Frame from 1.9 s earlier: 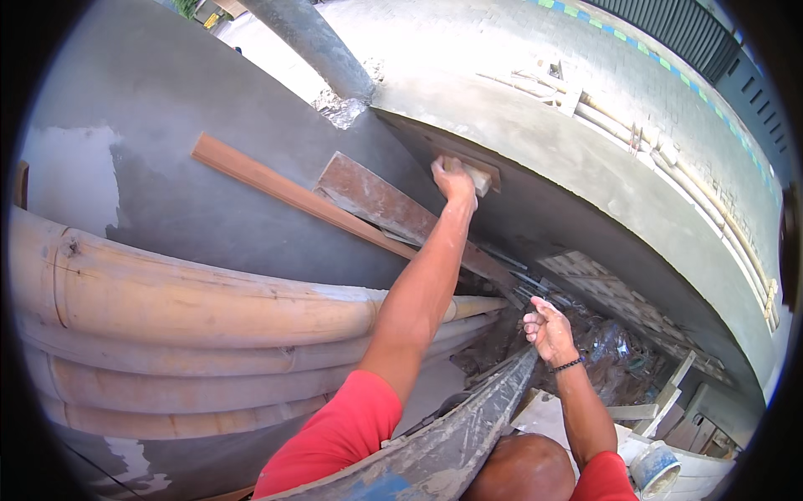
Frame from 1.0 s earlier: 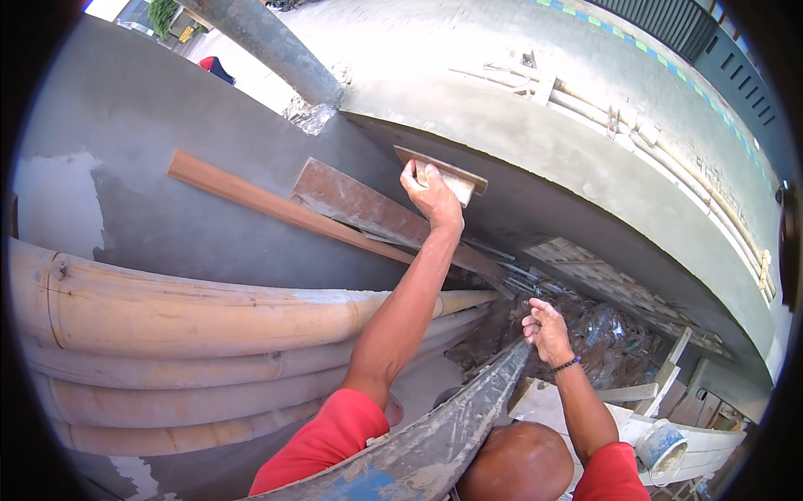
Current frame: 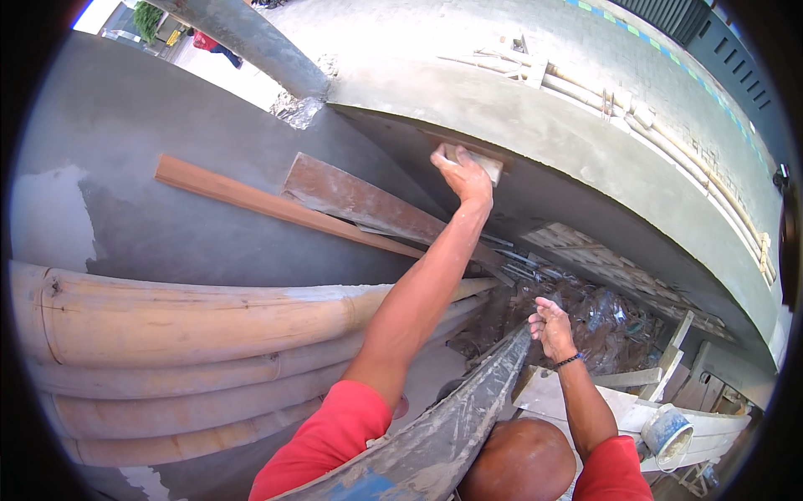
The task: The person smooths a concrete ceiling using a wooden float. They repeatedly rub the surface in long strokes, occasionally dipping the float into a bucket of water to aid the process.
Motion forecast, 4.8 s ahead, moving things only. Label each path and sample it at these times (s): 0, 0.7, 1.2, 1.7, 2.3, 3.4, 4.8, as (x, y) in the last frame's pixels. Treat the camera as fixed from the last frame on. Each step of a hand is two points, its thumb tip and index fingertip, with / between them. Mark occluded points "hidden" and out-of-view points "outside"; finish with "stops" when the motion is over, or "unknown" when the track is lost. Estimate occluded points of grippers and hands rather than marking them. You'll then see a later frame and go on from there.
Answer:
wooden float: (469, 155) (500, 181) (492, 176) (496, 189) (459, 166) (485, 144) (423, 134)
left hand: (458, 148)/(442, 146) (490, 172)/(475, 171) (480, 168)/(465, 169) (486, 180)/(471, 180) (444, 160)/(430, 158) (497, 162)/(488, 146) (436, 140)/(406, 124)
right hand: (538, 308)/(535, 301) (538, 308)/(535, 300) (539, 312)/(537, 304) (533, 310)/(529, 302) (514, 290)/(504, 284) (525, 308)/(520, 304) (532, 313)/(529, 307)

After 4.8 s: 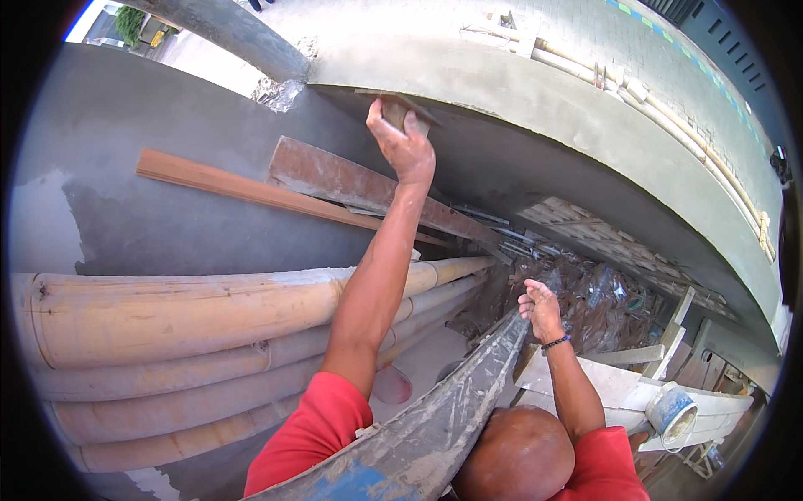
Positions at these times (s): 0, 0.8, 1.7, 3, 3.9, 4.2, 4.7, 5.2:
wooden float: (401, 109) (537, 259) (688, 398) (657, 407) (599, 397) (631, 431) (651, 421) (677, 408)
small blue and white bucket: (671, 412) (671, 412) (671, 412) (671, 414) (623, 407) stops
left hand: (416, 115)/(383, 101) (528, 259)/(535, 240) (452, 360)/(449, 339) (629, 466)/(588, 468) outside/(588, 481) outside/(589, 486) (561, 419)/(553, 423) (447, 348)/(468, 382)
right hand: (529, 289)/(525, 283) (547, 283)/(513, 276) (689, 412)/(693, 407) (659, 417)/(665, 414) (593, 416)/(604, 412) (629, 443)/(636, 441) (625, 397)/(628, 389) (675, 430)/(685, 406)

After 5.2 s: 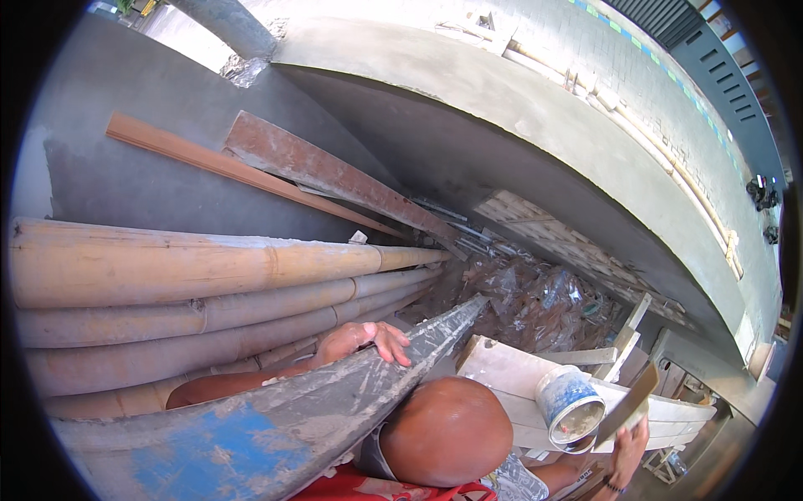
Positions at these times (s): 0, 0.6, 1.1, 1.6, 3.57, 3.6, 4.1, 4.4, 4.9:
wooden float: (627, 403) (441, 77) (487, 48) (394, 48) (379, 106) (381, 101) (390, 145) (356, 86) (331, 76)
left hand: (370, 324)/(392, 361) (372, 332)/(384, 367) (374, 335)/(389, 369) (374, 336)/(387, 366) (392, 110)/(364, 106) (392, 105)/(365, 102) (389, 140)/(371, 134) (361, 86)/(338, 80) (331, 76)/(309, 73)
right hand: (626, 426)/(636, 402) (477, 88)/(458, 53) (506, 50)/(498, 20) (410, 46)/(395, 23) (457, 276)/(446, 277) (458, 280)/(447, 281) (453, 272)/(444, 268) (464, 279)/(458, 274) (468, 285)/(463, 280)

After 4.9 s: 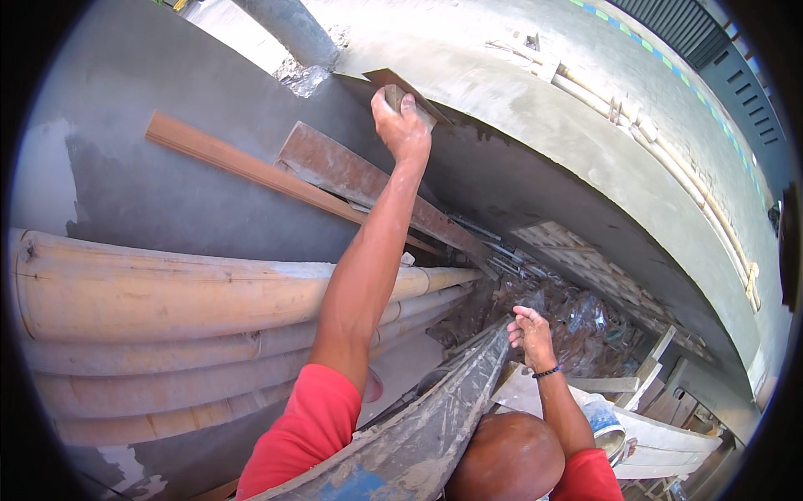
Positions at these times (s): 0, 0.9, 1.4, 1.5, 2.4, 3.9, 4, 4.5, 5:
wooden float: (406, 99) (382, 118) (400, 128) (394, 107) (473, 158) (471, 114) (498, 88) (486, 65) (447, 51)
left hand: (407, 99)/(384, 92) (370, 111)/(353, 111) (384, 120)/(377, 119) (377, 101)/(369, 100) (460, 145)/(451, 145) (492, 238)/(493, 230) (492, 240)/(493, 232) (501, 243)/(503, 237) (516, 239)/(521, 237)
right hand: (519, 317)/(514, 311) (522, 318)/(517, 310) (521, 316)/(516, 309) (524, 318)/(520, 311) (520, 322)/(515, 313) (510, 116)/(482, 91) (524, 97)/(500, 72) (495, 73)/(484, 47) (448, 57)/(441, 35)

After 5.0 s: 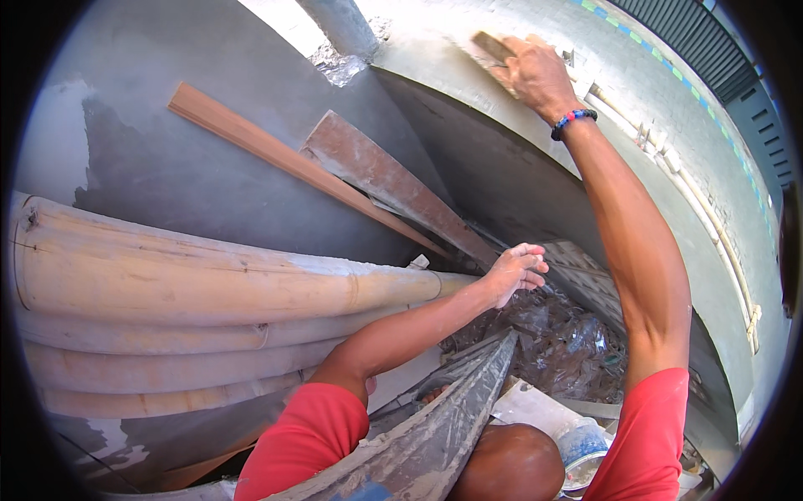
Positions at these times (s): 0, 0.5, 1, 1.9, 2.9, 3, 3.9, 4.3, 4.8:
wooden float: (494, 59) (532, 106) (622, 236) (412, 91) (544, 205) (541, 208) (548, 176) (560, 263) (566, 349)
left hand: (538, 256)/(542, 254) (533, 269)/(538, 266) (552, 264)/(563, 236) (400, 82)/(382, 74) (541, 198)/(521, 187) (532, 199)/(514, 187) (543, 171)/(522, 162) (557, 255)/(546, 248) (564, 343)/(573, 323)
right hand: (495, 65)/(490, 42) (537, 120)/(541, 103) (664, 268)/(645, 244) (542, 316)/(535, 305) (534, 332)/(531, 320) (540, 334)/(537, 321) (541, 333)/(539, 322) (540, 324)/(536, 315) (580, 367)/(564, 345)

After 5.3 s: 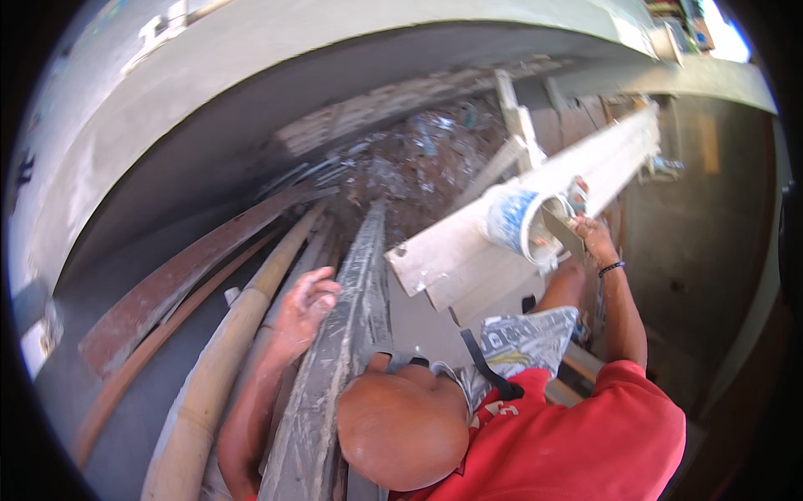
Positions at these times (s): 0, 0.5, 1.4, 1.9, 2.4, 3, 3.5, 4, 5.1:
wooden float: (563, 232) (560, 234) (236, 109) (218, 143) (182, 156) (214, 79) (145, 143) (125, 164) (243, 212)
left hand: (334, 298)/(329, 273) (345, 301)/(345, 278) (347, 285)/(349, 264) (337, 298)/(338, 275) (346, 304)/(338, 279) (337, 293)/(331, 278) (331, 288)/(325, 272) (328, 281)/(322, 263) (244, 260)/(239, 218)
right hand: (576, 227)/(571, 224) (572, 221)/(567, 218) (215, 142)/(252, 105) (200, 178)/(233, 140) (170, 191)/(195, 155) (249, 100)/(237, 33) (162, 112)/(129, 102) (134, 137)/(105, 126) (277, 172)/(248, 204)

